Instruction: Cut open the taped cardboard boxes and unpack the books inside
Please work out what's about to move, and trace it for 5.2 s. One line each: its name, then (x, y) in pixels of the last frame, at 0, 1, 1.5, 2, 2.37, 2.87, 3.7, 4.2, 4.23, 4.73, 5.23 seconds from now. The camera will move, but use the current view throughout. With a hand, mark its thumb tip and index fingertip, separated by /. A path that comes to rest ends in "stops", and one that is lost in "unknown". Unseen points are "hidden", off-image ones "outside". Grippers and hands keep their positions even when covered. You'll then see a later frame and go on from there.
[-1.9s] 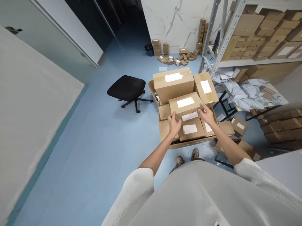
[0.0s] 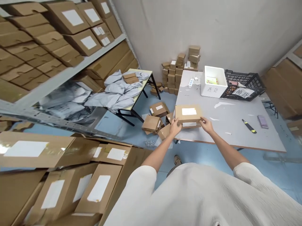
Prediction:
small taped cardboard box with white labels: (189, 116) (194, 109) stops
larger flat cardboard box with white labels: (75, 153) (75, 153) (75, 153) (75, 153) (75, 153) (28, 153) (43, 146) (131, 115) (137, 115) (183, 112) (200, 106)
left hand: (181, 125)/(179, 118) (165, 124)/(162, 117) (124, 157)/(116, 151) (92, 176)/(84, 171) (78, 170)/(62, 169) (58, 165)/(52, 164) (60, 170)/(62, 165) (132, 139)/(130, 133) (136, 137)/(135, 132) (178, 126)/(178, 124) (193, 117)/(193, 115)
right hand: (200, 121)/(200, 118) (177, 114)/(174, 112) (133, 138)/(129, 138) (102, 156)/(97, 156) (85, 150)/(80, 144) (66, 150)/(63, 144) (78, 155)/(76, 142) (146, 134)/(146, 123) (150, 133)/(151, 122) (191, 127)/(191, 120) (205, 121)/(206, 115)

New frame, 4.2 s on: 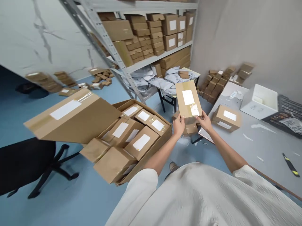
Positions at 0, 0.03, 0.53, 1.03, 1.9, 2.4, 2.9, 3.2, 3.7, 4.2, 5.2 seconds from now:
small taped cardboard box with white labels: (226, 119) (226, 119) (226, 119) (226, 119) (226, 119) (226, 119) (226, 119) (226, 119) (251, 127) (243, 126) (250, 132)
larger flat cardboard box with white labels: (188, 99) (192, 101) (225, 115) (242, 117) (227, 113) (225, 115) (224, 113) stops
left hand: (184, 116)/(182, 112) (187, 116)/(185, 113) (217, 124)/(216, 123) (231, 123)/(231, 122) (220, 115)/(216, 110) (213, 115)/(213, 114) (214, 115)/(213, 111) (222, 118)/(225, 113) (247, 131)/(252, 127) (247, 129)/(245, 124) (253, 138)/(251, 131)
right hand: (196, 116)/(197, 109) (199, 117)/(200, 110) (230, 130)/(229, 124) (243, 131)/(245, 127) (225, 124)/(226, 122) (226, 129)/(228, 124) (227, 126)/(228, 122) (237, 128)/(236, 126) (260, 134)/(260, 132) (260, 132)/(260, 129) (260, 138)/(269, 140)

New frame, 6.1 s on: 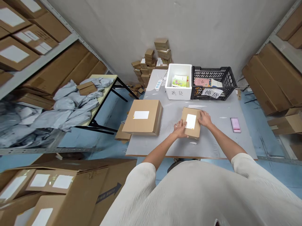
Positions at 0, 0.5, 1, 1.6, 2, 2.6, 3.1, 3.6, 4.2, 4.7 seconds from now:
left hand: (188, 137)/(186, 122) (178, 128)/(176, 117) (179, 118)/(174, 113) (176, 115)/(175, 113) (180, 126)/(179, 121) (179, 119)/(175, 116) (182, 117)/(177, 109) (177, 120)/(178, 120) (181, 117)/(178, 114) (180, 113)/(181, 114)
right hand: (199, 119)/(200, 111) (199, 119)/(203, 116) (199, 118)/(203, 114) (206, 116)/(207, 113) (205, 129)/(203, 122) (204, 123)/(207, 117) (201, 121)/(207, 111) (204, 122)/(203, 121) (203, 119)/(204, 116) unknown

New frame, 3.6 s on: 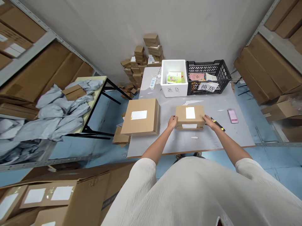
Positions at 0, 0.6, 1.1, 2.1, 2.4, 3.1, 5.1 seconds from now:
small taped cardboard box with white labels: (190, 117) (190, 118) (192, 115) (193, 113) (184, 112) (179, 114) (186, 115)
left hand: (176, 116)/(176, 117) (179, 114)/(176, 111) (178, 109)/(179, 110) (195, 121)/(194, 115) (191, 111)/(186, 107) (172, 113)/(168, 106) (175, 119)/(176, 115)

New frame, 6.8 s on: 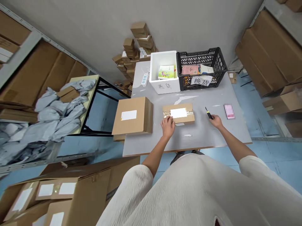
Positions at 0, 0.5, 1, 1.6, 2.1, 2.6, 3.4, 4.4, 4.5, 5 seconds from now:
black and yellow utility knife: (209, 115) (179, 112) (173, 115) (170, 114) (172, 115) (182, 113) (192, 112) (203, 112) stops
left hand: (173, 122)/(174, 117) (173, 123)/(175, 118) (173, 124)/(177, 119) (173, 123)/(177, 119) (173, 124)/(176, 119) (173, 124)/(176, 118) (172, 124)/(176, 118) (186, 123)/(183, 115) stops
right hand: (210, 119)/(210, 117) (184, 114)/(183, 111) (178, 115)/(178, 113) (177, 114)/(176, 113) (179, 113)/(180, 113) (189, 112)/(189, 112) (196, 112)/(195, 112) (207, 112)/(205, 111) stops

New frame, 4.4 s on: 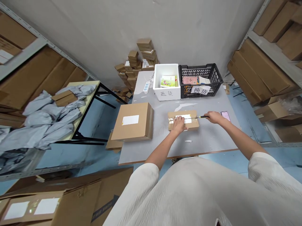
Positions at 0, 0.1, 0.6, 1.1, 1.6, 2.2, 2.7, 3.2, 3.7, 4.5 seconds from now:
black and yellow utility knife: (203, 117) (204, 117) (203, 116) (204, 121) (206, 122) (203, 120) (201, 119) (201, 115) (186, 113) (187, 121)
left hand: (187, 128)/(184, 121) (187, 129)/(184, 121) (187, 129)/(185, 121) (184, 130)/(183, 121) (184, 129)/(183, 120) (184, 120)/(186, 112) (183, 119)/(185, 112) (184, 119)/(185, 113) (182, 130)/(182, 119) (175, 123)/(177, 118)
right hand: (206, 117)/(204, 117) (207, 118)/(204, 118) (206, 116)/(204, 116) (203, 123)/(205, 124) (204, 123)/(204, 124) (205, 123)/(201, 119) (203, 121)/(200, 118) (202, 117)/(201, 113) (188, 116)/(187, 113) (189, 124)/(189, 121)

